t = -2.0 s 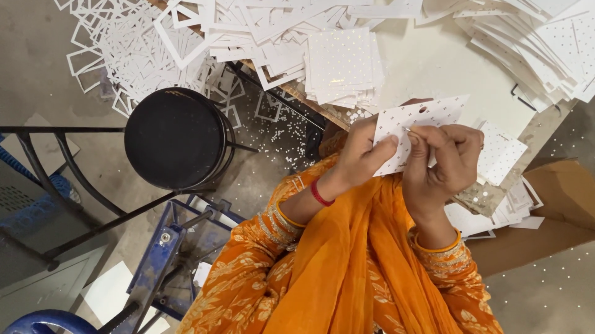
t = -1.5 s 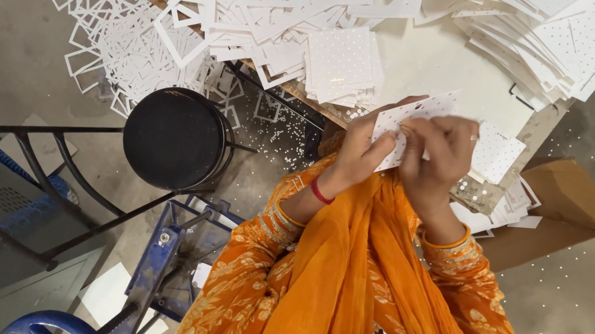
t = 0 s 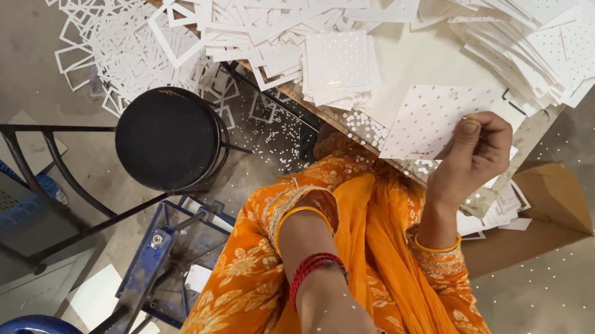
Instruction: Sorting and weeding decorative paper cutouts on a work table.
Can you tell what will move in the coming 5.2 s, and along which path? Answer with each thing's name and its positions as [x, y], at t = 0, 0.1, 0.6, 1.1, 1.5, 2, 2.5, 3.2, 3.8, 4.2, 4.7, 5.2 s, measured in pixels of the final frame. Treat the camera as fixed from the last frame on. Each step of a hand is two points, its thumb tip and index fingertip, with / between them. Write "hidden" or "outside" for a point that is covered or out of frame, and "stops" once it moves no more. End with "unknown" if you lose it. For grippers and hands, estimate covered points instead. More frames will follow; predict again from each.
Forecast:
bunch of white polka-dot cards: [435, 122] [433, 123] [433, 129] [425, 131] [420, 128] [421, 130] [374, 81] [347, 80] stops
bunch of white polka-dot cards: hidden hidden hidden hidden hidden hidden [436, 141] [436, 141] [436, 141] [439, 144] [444, 148] [472, 149]
left hand: [367, 167]/[363, 149] [354, 162]/[351, 147] [270, 151]/[270, 140] [257, 168]/[263, 157] [247, 190]/[258, 179] [239, 211]/[255, 198] [332, 319]/[370, 281] [382, 136]/[373, 94] [405, 153]/[412, 127] [430, 149]/[410, 137] [430, 154]/[426, 137] [454, 154]/[461, 140]
right hand: [472, 116]/[470, 121] [470, 118]/[468, 122] [468, 124]/[467, 127] [460, 125]/[459, 128] [456, 121]/[455, 124] [456, 124]/[455, 127] [403, 74]/[397, 73] [462, 116]/[461, 117] [464, 136]/[462, 137] [463, 139]/[461, 142] [470, 145]/[471, 148] [507, 154]/[506, 158]

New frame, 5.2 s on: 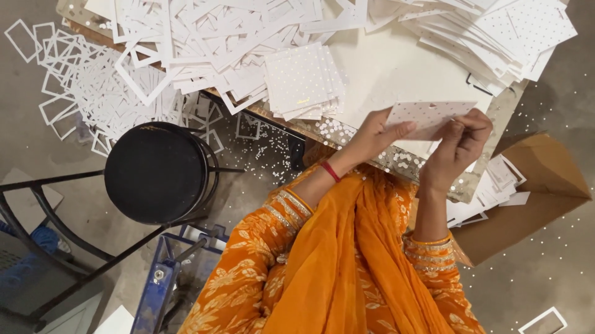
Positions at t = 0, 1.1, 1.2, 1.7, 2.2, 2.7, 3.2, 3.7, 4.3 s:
bunch of white polka-dot cards: [427, 121] [409, 128] [406, 127] [410, 132] [416, 131] [396, 123] [392, 124] [397, 126] [400, 124]
left hand: [411, 128]/[417, 114] [399, 129]/[403, 119] [401, 127]/[406, 115] [406, 135]/[412, 117] [408, 136]/[414, 121] [388, 126]/[399, 115] [387, 128]/[392, 118] [395, 131]/[399, 123] [397, 129]/[401, 116]
right hand: [457, 119]/[458, 124] [433, 120]/[432, 120] [439, 126]/[438, 126] [433, 123]/[434, 126] [450, 128]/[449, 128] [427, 118]/[422, 119] [422, 123]/[418, 124] [416, 121]/[416, 121] [419, 118]/[419, 116]

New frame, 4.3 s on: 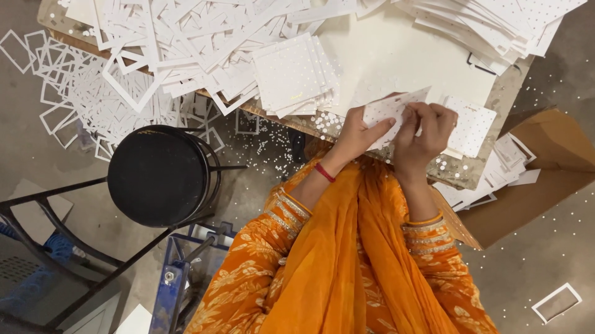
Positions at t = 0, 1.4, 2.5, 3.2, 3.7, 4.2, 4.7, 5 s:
bunch of white polka-dot cards: [394, 115] [399, 112] [396, 103] [285, 72] [305, 79] stops
bunch of white polka-dot cards: [470, 128] [470, 128] [470, 128] [470, 128] [470, 128] [470, 128] [480, 137] [477, 137]
left hand: [392, 120]/[396, 106] [391, 122]/[400, 96] [387, 106]/[374, 88] [276, 80]/[241, 54] [339, 98]/[335, 72] [426, 159]/[420, 131] [427, 156]/[427, 129] [426, 153]/[425, 128]
right hand: [413, 108]/[413, 106] [394, 115]/[396, 114] [426, 100]/[426, 102] [480, 136]/[477, 138] [485, 149]/[483, 149] stops

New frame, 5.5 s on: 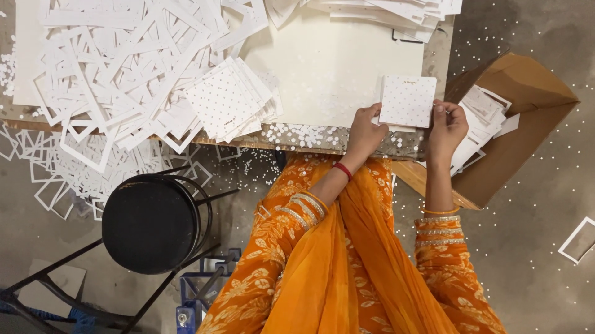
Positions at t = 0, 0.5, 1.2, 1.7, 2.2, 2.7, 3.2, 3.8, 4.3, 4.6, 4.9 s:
bunch of white polka-dot cards: [407, 101] [419, 97] [348, 98] [349, 96] [347, 96] [350, 79] [347, 79] [333, 102] [329, 114] stops
left hand: [384, 126]/[380, 103] [387, 108]/[385, 88] [326, 98]/[322, 75] [322, 96]/[323, 80] [335, 90]/[350, 68] [349, 107]/[345, 87] [341, 95]/[349, 80] [331, 101]/[339, 78] [334, 112]/[348, 81] [337, 114]/[350, 81] [332, 110]/[342, 77]
right hand: [441, 105]/[437, 105] [445, 100]/[444, 103] [372, 100]/[371, 103] [369, 100]/[367, 101] [371, 92]/[371, 92] [382, 86]/[379, 86] [376, 92]/[373, 93] [365, 90]/[365, 92] [365, 89]/[366, 87] stops

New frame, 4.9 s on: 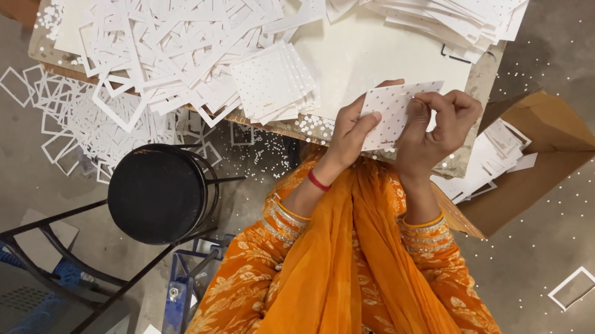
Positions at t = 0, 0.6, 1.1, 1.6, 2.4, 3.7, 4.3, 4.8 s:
bunch of white polka-dot cards: [398, 114] [401, 117] [401, 121] [388, 130] [391, 121] [399, 108] [380, 100] [381, 100]
left hand: [376, 116]/[393, 85] [384, 120]/[403, 88] [361, 98]/[396, 83] [391, 103]/[392, 90] [386, 94]/[402, 87] [373, 98]/[376, 77] [366, 96]/[370, 89] [365, 97]/[370, 85]
right hand: [419, 100]/[421, 98] [416, 99]/[418, 102] [434, 94]/[436, 98] [418, 103]/[418, 103] [431, 99]/[432, 102] [433, 92]/[434, 94] [398, 97]/[398, 99] [398, 99]/[397, 101]

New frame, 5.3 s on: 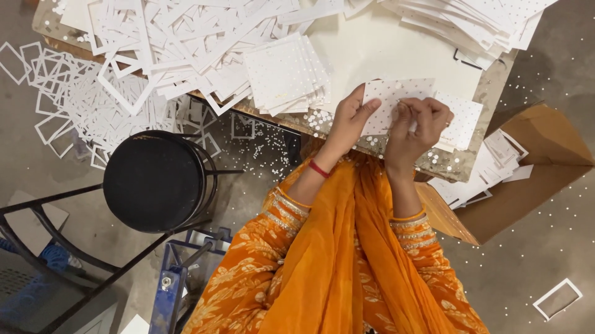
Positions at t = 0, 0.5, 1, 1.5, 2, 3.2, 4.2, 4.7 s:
bunch of white polka-dot cards: [396, 105] [405, 106] [400, 108] [399, 112] [403, 113] [392, 119] [401, 117] [403, 116]
left hand: [380, 99]/[384, 86] [387, 106]/[391, 86] [380, 105]/[382, 87] [380, 110]/[384, 92] [381, 112]/[386, 93] [375, 118]/[385, 91] [379, 120]/[386, 112] [387, 126]/[379, 100]
right hand: [403, 103]/[403, 104] [399, 106]/[400, 105] [420, 99]/[419, 101] [422, 102]/[423, 103] [421, 103]/[423, 105] [430, 108]/[429, 110] [440, 110]/[440, 112] [444, 112]/[444, 114]

